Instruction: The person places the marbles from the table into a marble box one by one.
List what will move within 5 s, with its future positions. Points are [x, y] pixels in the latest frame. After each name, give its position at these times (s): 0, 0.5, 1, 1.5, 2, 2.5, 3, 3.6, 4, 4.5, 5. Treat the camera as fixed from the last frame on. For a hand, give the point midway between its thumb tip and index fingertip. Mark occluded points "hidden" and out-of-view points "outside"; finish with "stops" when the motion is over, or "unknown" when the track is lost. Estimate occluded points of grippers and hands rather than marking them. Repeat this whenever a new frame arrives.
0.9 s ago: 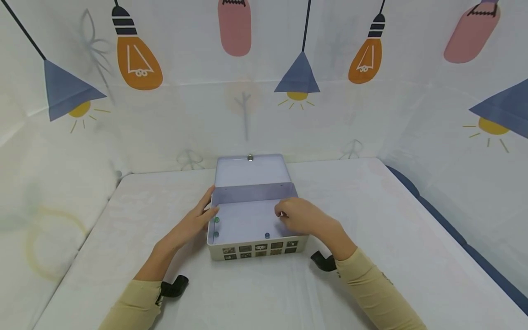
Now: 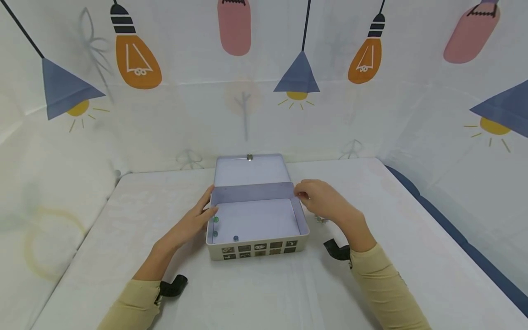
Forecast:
brownish glass marble: hidden hidden hidden hidden [313, 210] [310, 201] [302, 198] [294, 200] [287, 205] [278, 215] [278, 219]
right hand: [298, 199] [314, 210] [317, 214] [319, 215] [317, 211] [310, 203] [302, 198] [293, 203] [285, 208] [277, 218] [278, 224]

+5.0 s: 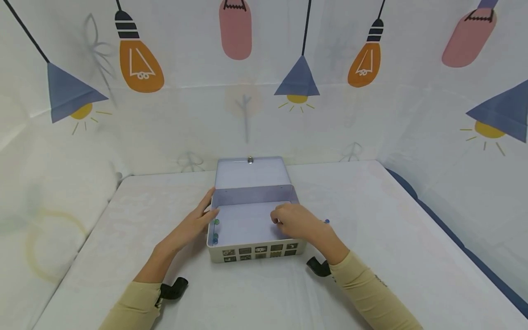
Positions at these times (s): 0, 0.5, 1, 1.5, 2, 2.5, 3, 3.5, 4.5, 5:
brownish glass marble: [278, 221] [215, 231] stops
gray-green glass marble: [321, 221] [321, 221] [321, 221] [321, 221] [321, 221] [318, 218] [316, 215] [314, 212] [291, 206] [282, 217]
right hand: [278, 227] [278, 226] [282, 217] [294, 202] [311, 203] [320, 220] [322, 221] [317, 214] [288, 212] [280, 223]

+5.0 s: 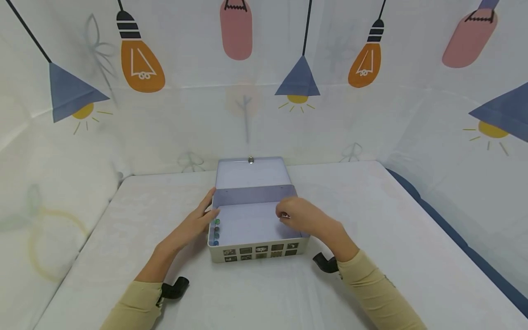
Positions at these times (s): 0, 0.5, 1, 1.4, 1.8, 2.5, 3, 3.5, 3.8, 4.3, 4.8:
gray-green glass marble: [283, 216] [280, 221] [223, 244] stops
blue glass marble: [329, 220] [329, 220] [329, 220] [329, 220] [329, 220] [326, 218] [319, 204] [301, 202] [291, 207] [220, 240] [220, 240]
right hand: [281, 222] [279, 226] [283, 221] [290, 211] [307, 205] [330, 224] [320, 207] [300, 206] [290, 212] [284, 221] [292, 211]

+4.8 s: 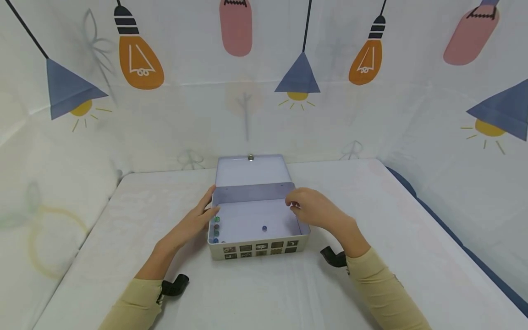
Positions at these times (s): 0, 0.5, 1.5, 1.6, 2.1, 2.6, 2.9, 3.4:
greenish clear glass marble: [325, 224] [325, 224] hidden hidden [320, 202] [297, 199] [288, 208] [280, 224]
right hand: [291, 209] [321, 213] [328, 221] [328, 221] [321, 207] [295, 203] [286, 214] [286, 212]

